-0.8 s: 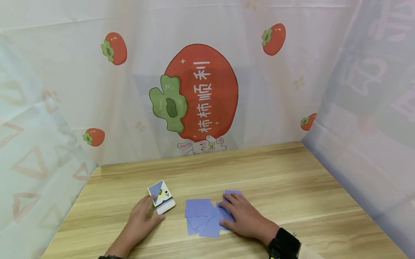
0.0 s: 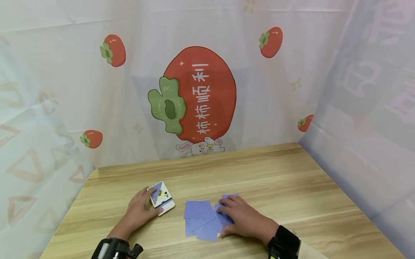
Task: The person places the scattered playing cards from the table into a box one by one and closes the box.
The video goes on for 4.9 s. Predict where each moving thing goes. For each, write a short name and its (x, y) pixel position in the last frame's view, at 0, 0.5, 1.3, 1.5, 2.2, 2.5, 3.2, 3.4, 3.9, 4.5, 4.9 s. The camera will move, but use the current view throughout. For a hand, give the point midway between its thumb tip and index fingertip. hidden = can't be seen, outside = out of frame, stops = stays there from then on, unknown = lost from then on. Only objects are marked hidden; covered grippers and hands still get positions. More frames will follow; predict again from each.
blue-backed playing card: (197, 209) (197, 209) (197, 209) (195, 211) (193, 217) (193, 218) (194, 221) (193, 221) (193, 224) (198, 214) (202, 212)
left hand: (155, 200) (155, 202) (158, 202) (158, 200) (161, 199) (160, 199) (161, 204) stops
right hand: (214, 224) (208, 226) (201, 233) (199, 231) (192, 227) (193, 228) (191, 224) (191, 223) (194, 226) (196, 217) (199, 211)

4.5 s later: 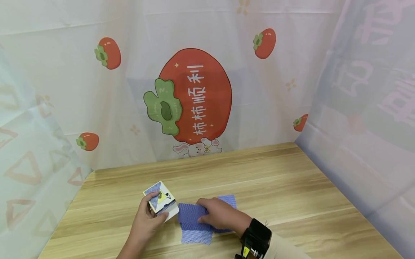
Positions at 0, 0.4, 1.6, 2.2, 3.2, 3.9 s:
playing card box: (160, 198) (160, 198) (172, 195) (178, 195) (180, 196) (182, 197)
blue-backed playing card: (195, 215) (199, 212) (199, 215) (194, 218) (190, 210) (189, 208)
left hand: (158, 204) (158, 204) (172, 201) (178, 202) (180, 203) (184, 204)
right hand: (193, 218) (195, 212) (196, 213) (193, 216) (195, 206) (192, 208)

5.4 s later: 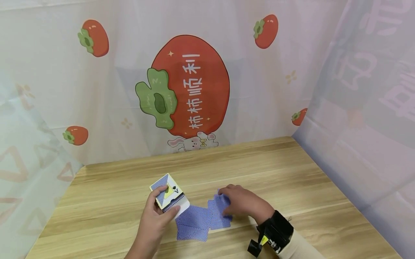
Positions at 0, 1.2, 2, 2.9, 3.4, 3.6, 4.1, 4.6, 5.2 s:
blue-backed playing card: (224, 206) (222, 208) (216, 216) (216, 225) (218, 228) (219, 228) (212, 218) (207, 209) (196, 210)
right hand: (217, 207) (215, 210) (208, 218) (209, 227) (212, 228) (213, 229) (202, 214) (203, 201) (194, 208)

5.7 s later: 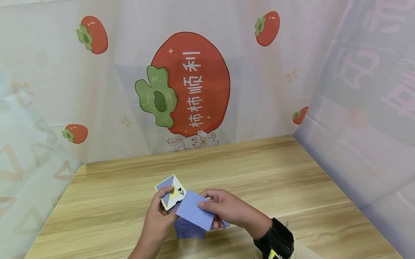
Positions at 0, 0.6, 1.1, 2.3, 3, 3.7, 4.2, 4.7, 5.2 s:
playing card box: (171, 192) (173, 192) (172, 192) (172, 192) (180, 197) (177, 196) (171, 194) (167, 192) (166, 192)
blue-backed playing card: (196, 210) (193, 212) (193, 218) (186, 210) (186, 212) hidden hidden hidden hidden
left hand: (174, 199) (176, 201) (175, 199) (175, 200) (184, 205) (181, 203) (174, 199) (170, 196) (169, 195)
right hand: (193, 206) (192, 207) (190, 213) (187, 206) (190, 205) (188, 206) (187, 214) (191, 239) (191, 243)

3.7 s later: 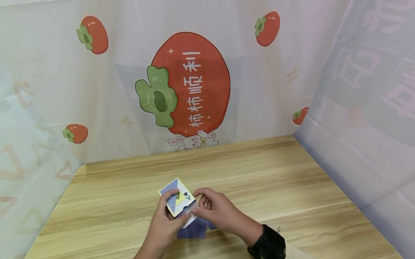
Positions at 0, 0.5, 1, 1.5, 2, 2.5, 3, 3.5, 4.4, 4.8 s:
playing card box: (177, 196) (171, 194) (167, 192) stops
blue-backed playing card: hidden hidden (188, 218) (188, 218) (188, 218) (187, 218) (186, 222) (186, 221) (183, 226) (183, 226)
left hand: (181, 202) (174, 199) (170, 196) stops
right hand: (188, 206) (187, 214) (191, 239) (191, 243) (183, 249) (178, 247) (180, 229) (183, 220) (179, 221) (179, 222)

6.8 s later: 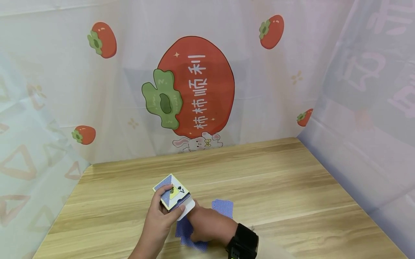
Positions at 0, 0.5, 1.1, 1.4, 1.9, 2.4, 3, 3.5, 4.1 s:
blue-backed playing card: (187, 229) (189, 241) (192, 226) (197, 219) (203, 217) (203, 221) (199, 210) (195, 212) (188, 212)
blue-backed playing card: (222, 212) (222, 212) (222, 212) (222, 215) (221, 222) stops
right hand: (182, 221) (180, 238) (187, 224) (190, 218) (194, 213) (196, 218) (194, 206) (190, 206) (187, 203)

